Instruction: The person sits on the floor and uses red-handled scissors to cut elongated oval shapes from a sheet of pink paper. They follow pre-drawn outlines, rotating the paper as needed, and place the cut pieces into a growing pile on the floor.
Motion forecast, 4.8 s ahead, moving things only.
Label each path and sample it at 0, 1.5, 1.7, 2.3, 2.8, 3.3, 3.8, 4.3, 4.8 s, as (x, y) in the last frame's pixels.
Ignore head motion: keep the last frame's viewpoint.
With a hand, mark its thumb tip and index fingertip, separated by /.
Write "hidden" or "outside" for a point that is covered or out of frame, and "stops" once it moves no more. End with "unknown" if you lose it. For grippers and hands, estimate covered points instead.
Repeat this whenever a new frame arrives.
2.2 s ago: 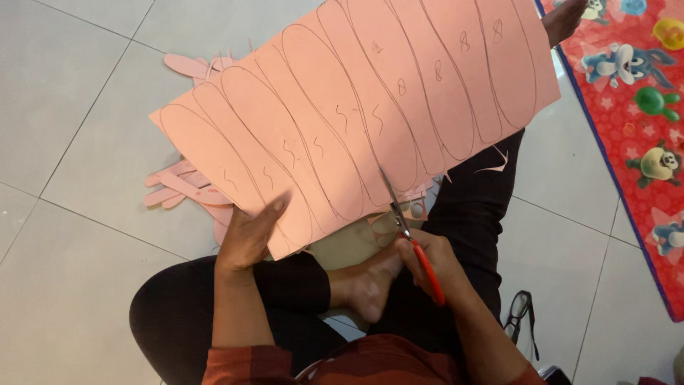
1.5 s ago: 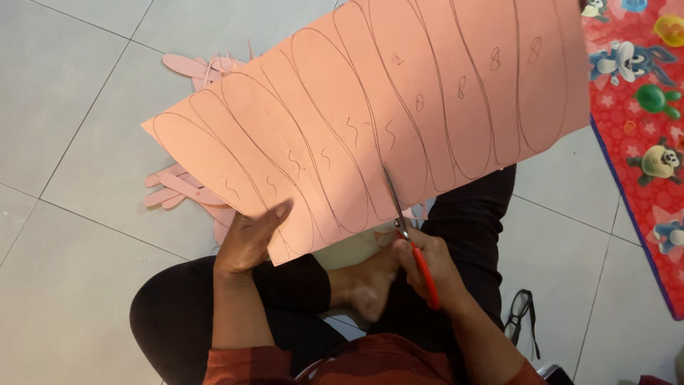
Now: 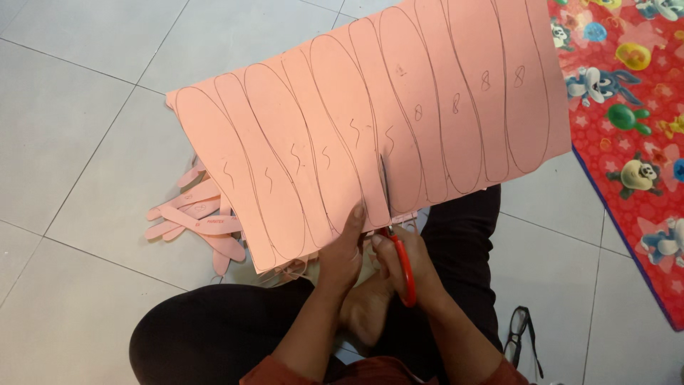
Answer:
red-handled scissors: (392, 233) (398, 239) (394, 234) (396, 225) (392, 224) (393, 225) (396, 218) (396, 213) (391, 207)
pink paper sheet with oval outlines: (369, 130) (364, 140) (346, 140) (367, 157) (360, 164) (360, 165) (360, 169) (357, 168) (348, 182)
left hand: (359, 210)/(368, 207) (345, 219)/(348, 208) (337, 220)/(339, 209) (337, 228)/(357, 236) (340, 232)/(363, 237) (343, 233)/(358, 232) (348, 239)/(355, 232) (348, 241)/(357, 239) (341, 251)/(347, 240)
right hand: (379, 238)/(378, 256) (379, 236)/(377, 259) (400, 235)/(377, 259) (402, 220)/(383, 260) (393, 222)/(378, 258) (393, 221)/(377, 260) (395, 219)/(375, 242) (398, 213)/(376, 241) (397, 204)/(375, 235)

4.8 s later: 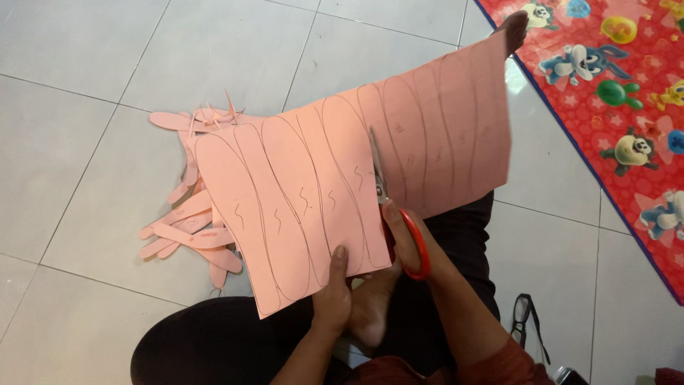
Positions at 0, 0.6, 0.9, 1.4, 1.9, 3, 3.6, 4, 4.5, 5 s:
red-handled scissors: (387, 203) (383, 209) (386, 201) (388, 203) (393, 193) (405, 194) (382, 226) (361, 247) (365, 249) (366, 248)
pink paper sheet with oval outlines: (342, 182) (334, 190) (330, 194) (326, 196) (315, 203) (321, 192) (262, 137) (275, 139) (288, 143) (287, 140)
pink paper section marked with 8s: hidden hidden hidden hidden (435, 154) (411, 179) stops
left hand: (341, 252)/(347, 240) (335, 251)/(338, 241) (336, 255)/(341, 247) (328, 254)/(328, 242) (346, 258)/(342, 246) (342, 255)/(338, 242) (292, 208)/(280, 197) (306, 206)/(306, 200) (315, 212)/(316, 202) (316, 211)/(314, 199)
right hand: (393, 200)/(374, 232) (380, 208)/(373, 241) (389, 197)/(383, 234) (392, 201)/(384, 238) (392, 188)/(383, 218) (378, 205)/(381, 218) (373, 225)/(362, 239) (360, 267)/(348, 258) (368, 260)/(358, 270) (364, 260)/(367, 272)

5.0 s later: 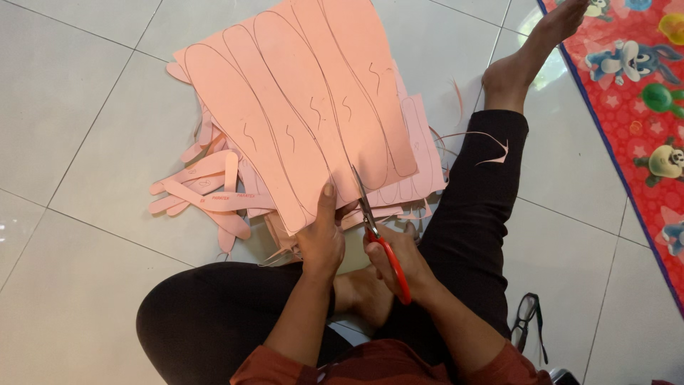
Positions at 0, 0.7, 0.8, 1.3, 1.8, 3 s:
red-handled scissors: (373, 230) (382, 226) (383, 227) (382, 225) (377, 222) (394, 227)
pink paper sheet with oval outlines: (305, 110) (327, 116) (331, 116) (326, 116) (316, 119) (344, 128)
left hand: (327, 187)/(326, 174) (342, 197)/(347, 191) (354, 206)/(355, 185) (345, 203)/(351, 193) (337, 205)/(339, 194) (351, 213)/(354, 200)
right hand: (370, 242)/(370, 254) (374, 231)/(374, 247) (374, 232)/(374, 246) (373, 231)/(378, 249) (374, 235)/(372, 254) (380, 219)/(376, 244)

